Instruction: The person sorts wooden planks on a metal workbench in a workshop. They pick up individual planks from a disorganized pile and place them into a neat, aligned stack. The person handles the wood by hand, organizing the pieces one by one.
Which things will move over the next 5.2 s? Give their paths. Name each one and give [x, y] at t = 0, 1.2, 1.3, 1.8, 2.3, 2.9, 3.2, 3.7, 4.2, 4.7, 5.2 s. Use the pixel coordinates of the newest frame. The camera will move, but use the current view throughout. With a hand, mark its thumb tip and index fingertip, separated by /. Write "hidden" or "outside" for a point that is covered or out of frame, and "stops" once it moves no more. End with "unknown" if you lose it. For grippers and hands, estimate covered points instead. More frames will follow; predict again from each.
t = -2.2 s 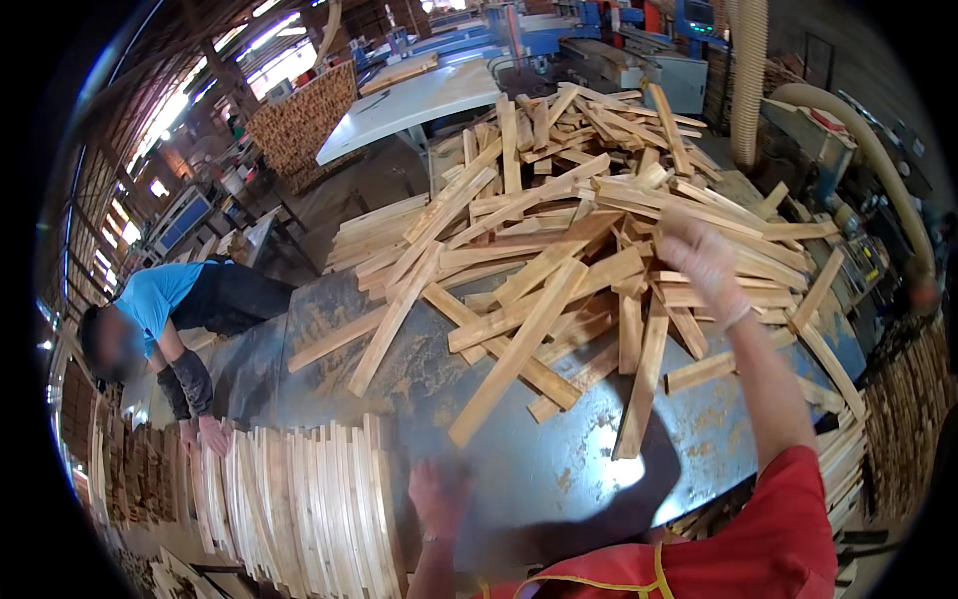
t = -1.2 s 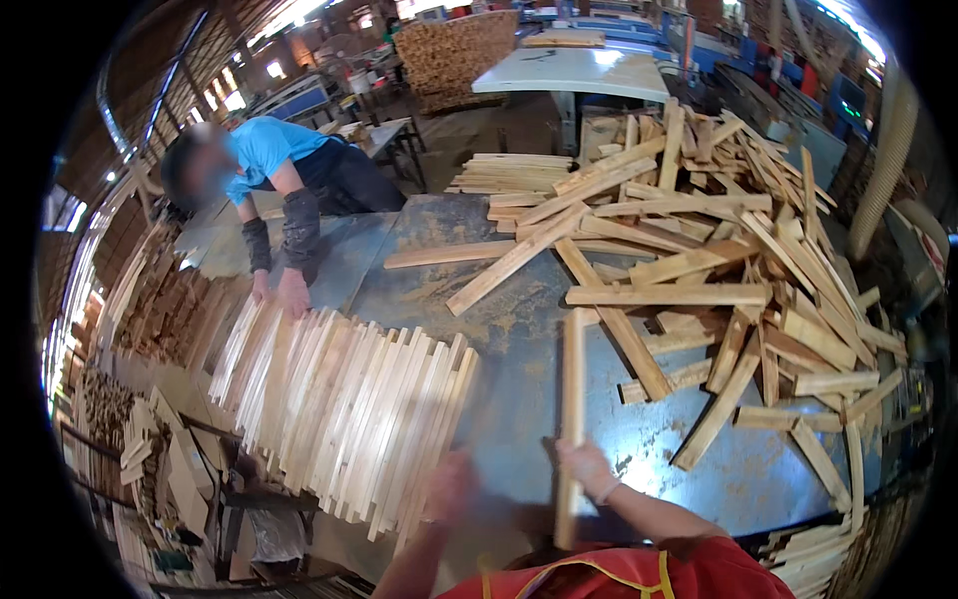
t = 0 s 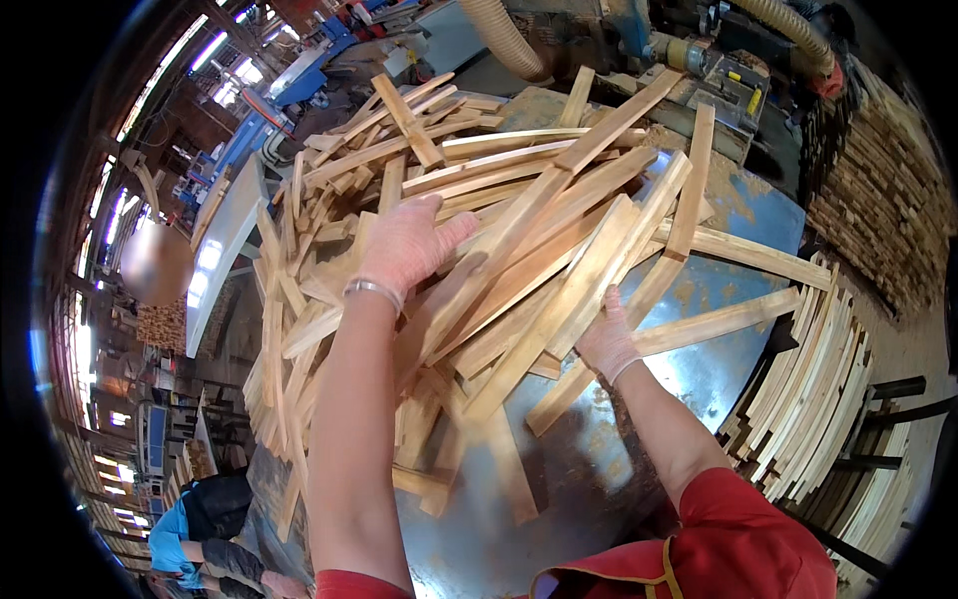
pair of wooden planks: [501, 247] [468, 595] outside outside hidden hidden hidden hidden hidden hidden hidden
yellowish wooden plank: [546, 255] [485, 532] [485, 532] [493, 523] outside outside outside outside stops
wooden plank: hidden [443, 593] [443, 593] [438, 578] outside hidden hidden hidden hidden hidden hidden
wooden plank: [557, 307] [503, 529] [503, 529] [534, 505] [507, 566] [437, 593] outside outside hidden hidden hidden
wooden plank: [621, 255] [524, 538] [524, 538] [555, 514] [521, 552] [479, 557] [440, 597] [448, 590] hidden hidden hidden
left hand: [472, 223]/[438, 208] [466, 576]/[460, 574] [443, 581]/[442, 580] [459, 566]/[435, 550] outside outside outside outside outside outside outside
right hand: [605, 292]/[581, 278] [525, 563]/[535, 563] [543, 535]/[553, 535] [556, 507]/[530, 499] [535, 557]/[526, 541] [446, 553]/[454, 545] outside/[424, 595] [426, 561]/[424, 533] [405, 578]/[409, 550] [402, 567]/[403, 546] outside/[328, 598]

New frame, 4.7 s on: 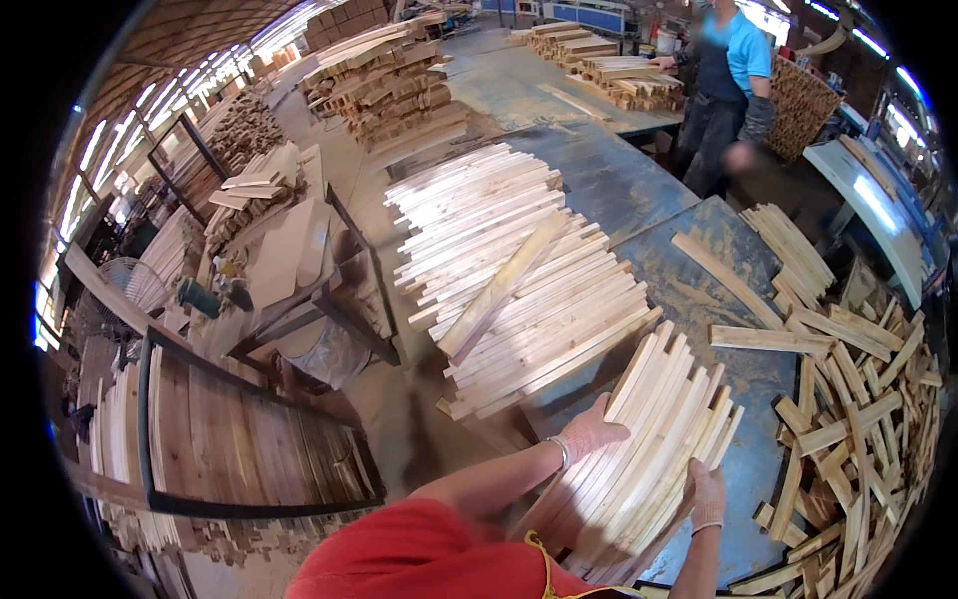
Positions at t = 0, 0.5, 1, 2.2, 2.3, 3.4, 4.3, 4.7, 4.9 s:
yellowish wooden plank: [504, 288] [504, 288] [504, 288] [504, 288] [504, 288] [504, 288] [558, 306] [547, 284] [547, 284]
bundle of aligned planks: [639, 454] [765, 412] [615, 432] [601, 430] [601, 430] [607, 425] [594, 392] [554, 337] [558, 330]
brownish wooden plank: hidden hidden hidden [458, 98] [477, 74] [518, 298] stops
left hand: [627, 433]/[604, 397] [661, 405]/[663, 300] [557, 380]/[566, 374] [388, 116]/[371, 104] [395, 123]/[375, 111] [522, 524]/[513, 521] [468, 364]/[471, 341] [436, 348]/[449, 323] [445, 345]/[452, 306]
right hand: [696, 459]/[704, 452] [774, 498]/[806, 483] [620, 507]/[641, 491] [589, 573]/[615, 560] [590, 567]/[617, 553] [619, 492]/[633, 473] [588, 442]/[587, 440] [542, 370]/[553, 382] [577, 372]/[592, 373]

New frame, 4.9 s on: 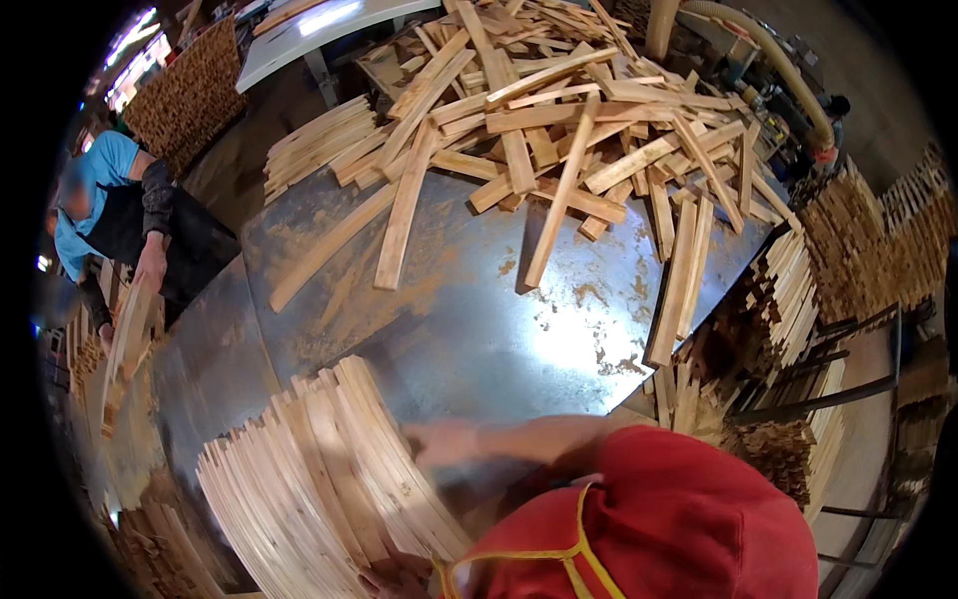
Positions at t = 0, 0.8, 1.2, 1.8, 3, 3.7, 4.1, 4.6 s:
bundle of aligned planks: [374, 464] [388, 486] [388, 486] [388, 486] [388, 486] [388, 486] hidden hidden
wooden plank: [674, 282] [577, 323] [523, 366] [502, 346] [441, 457] hidden hidden hidden
wooden plank: [696, 270] [696, 270] [652, 297] [505, 319] [446, 457] [432, 459] stops
wooden plank: hidden hidden hidden hidden hidden [412, 497] [351, 468] [272, 522]
wooden plank: hidden hidden hidden [609, 187] [609, 187] [534, 214] [500, 287] [470, 406]
left hand: [405, 567]/[363, 563] [616, 391]/[586, 378] [534, 427]/[505, 420] [503, 444]/[461, 435] [474, 546]/[486, 545] [438, 576]/[455, 552] [390, 531]/[380, 512] [323, 573]/[310, 575]
right hand: [422, 454]/[419, 430] [609, 363]/[604, 341] [640, 326]/[628, 300] [496, 350]/[498, 352] [454, 459]/[454, 441] [522, 255]/[494, 236] [499, 312]/[464, 298] [446, 363]/[457, 360]

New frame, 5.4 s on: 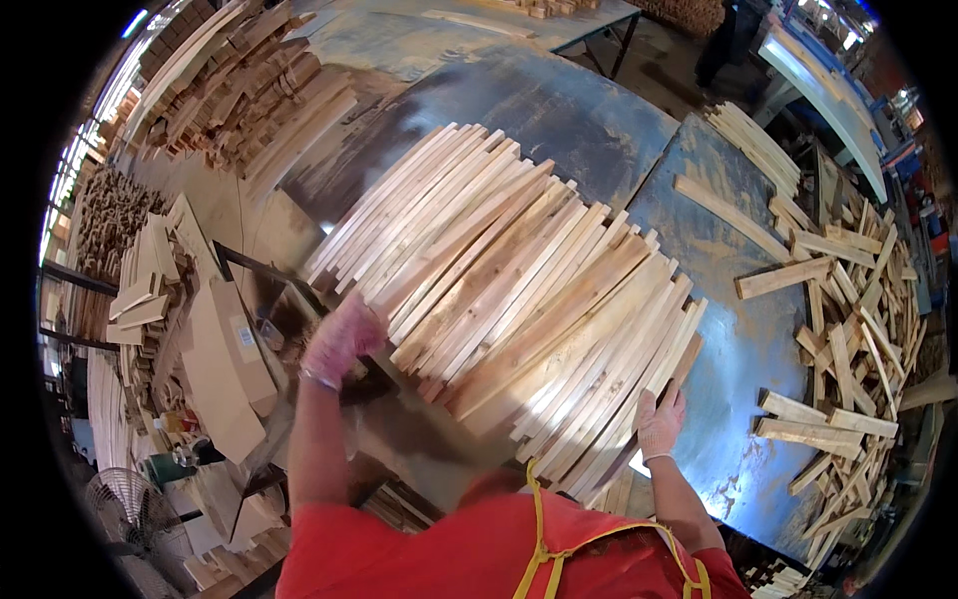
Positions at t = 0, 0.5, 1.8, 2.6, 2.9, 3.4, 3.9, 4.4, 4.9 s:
wooden plank: [457, 244] [441, 222] hidden hidden hidden hidden hidden hidden hidden
wooden plank: hidden hidden [796, 414] [627, 390] [627, 385] hidden hidden hidden hidden
wooden plank: hidden hidden [821, 431] [821, 431] [822, 425] [701, 406] [716, 423] [692, 396] [689, 426]
wooden plank: hidden hidden hidden [821, 439] [821, 439] [804, 415] [750, 432] [726, 428] [699, 421]
left hand: [364, 288]/[381, 309] [381, 306]/[380, 292] [676, 485]/[686, 447] [537, 373]/[521, 357] [539, 390]/[516, 369] [607, 451]/[622, 417] [630, 429]/[643, 406] [621, 449]/[637, 419] [649, 475]/[639, 440]
right hand: [647, 396]/[677, 383] [655, 393]/[670, 375] [805, 434]/[822, 407] [646, 402]/[643, 392] [757, 406]/[760, 387] [791, 426]/[794, 404] [735, 397]/[722, 398] [718, 397]/[708, 391] [680, 401]/[676, 385]

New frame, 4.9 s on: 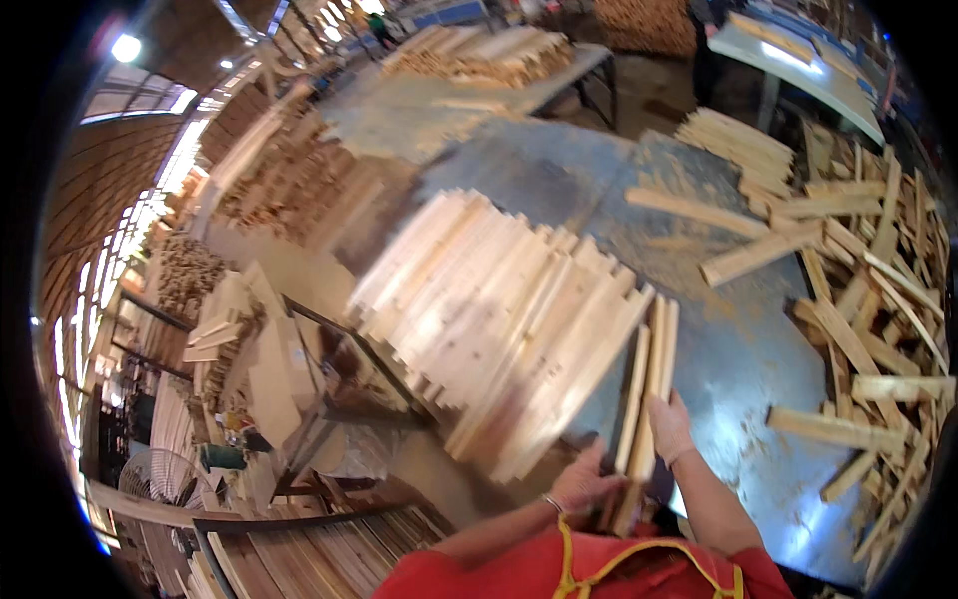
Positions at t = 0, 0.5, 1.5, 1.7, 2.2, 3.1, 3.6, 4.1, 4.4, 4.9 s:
wooden plank: [632, 407] [605, 411] hidden hidden hidden hidden hidden hidden hidden hidden
wooden plank: [835, 430] [835, 430] [820, 435] [777, 442] [744, 462] [668, 402] [640, 409] hidden hidden hidden
wooden plank: hidden hidden [917, 401] [894, 426] [844, 442] [694, 416] hidden hidden hidden hidden
wooden plank: hidden hidden [896, 385] [896, 385] [896, 385] [896, 385] [803, 444] [778, 427] [741, 453] [689, 403]
wooden plank: hidden hidden [853, 361] [853, 361] [853, 361] [853, 361] [853, 361] [859, 358] [816, 443] hidden
left hand: [621, 475]/[609, 438] [576, 466]/[587, 443] [580, 427]/[577, 410] [679, 458]/[686, 424] [681, 487]/[663, 470] [607, 456]/[605, 424] [710, 480]/[726, 439] [702, 505]/[705, 479] [699, 493]/[705, 480] [614, 463]/[601, 432]
right hand: [650, 396]/[655, 385] [643, 389]/[650, 387] [804, 448]/[801, 442] [849, 452]/[846, 447] [854, 447]/[851, 433] [766, 448]/[760, 451] [822, 438]/[822, 432] [851, 417]/[856, 398] [752, 469]/[735, 478] [807, 453]/[797, 457]

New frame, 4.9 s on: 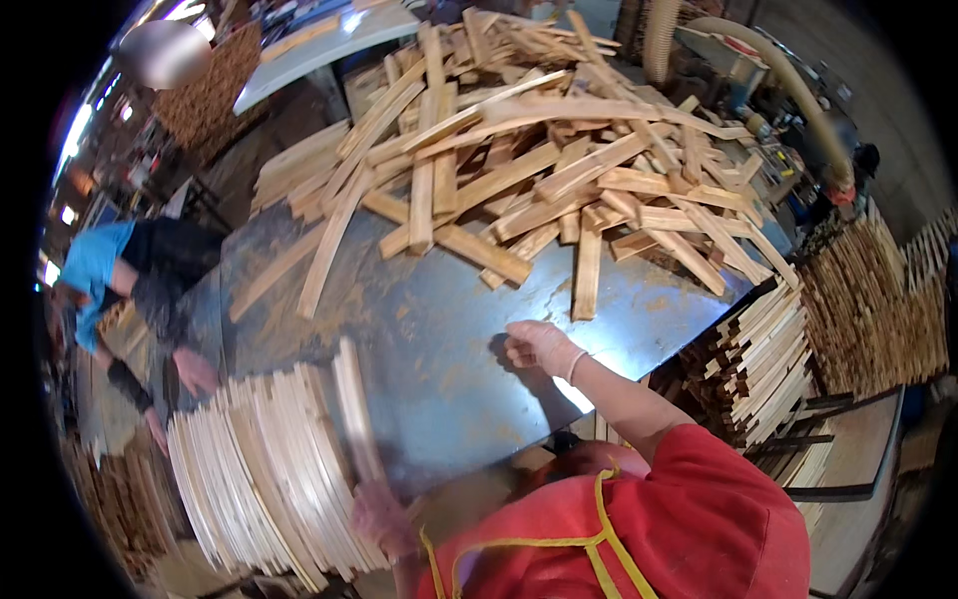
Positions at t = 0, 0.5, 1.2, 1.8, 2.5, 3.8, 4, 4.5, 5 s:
wooden plank: [546, 111] [546, 111] [546, 111] [546, 111] [546, 111] [546, 111] [546, 111] [396, 256] [354, 453]
wooden plank: [596, 166] [577, 187] [544, 302] [453, 454] [353, 458] hidden hidden hidden hidden
wooden plank: hidden hidden [618, 153] [540, 255] [437, 369] hidden hidden hidden hidden
wooden plank: hidden hidden hidden hidden [582, 203] [388, 412] [368, 436] [381, 448] [381, 448]
wooden plank: hidden hidden hidden hidden [607, 172] [407, 400] [443, 397] [376, 403] [304, 458]
left hand: [390, 494]/[357, 488] [449, 426]/[414, 397] [519, 401]/[489, 366] [450, 559]/[437, 541] [449, 461]/[411, 450] [426, 482]/[396, 466] [400, 498]/[368, 482] [422, 446]/[406, 432] [350, 483]/[334, 475]
right hand: [510, 326]/[509, 335] [546, 220]/[541, 226] [595, 172]/[631, 170] [519, 293]/[520, 278] [559, 250]/[566, 241] [466, 419]/[455, 381] [478, 395]/[470, 398] [425, 251]/[425, 256] [407, 418]/[415, 403]

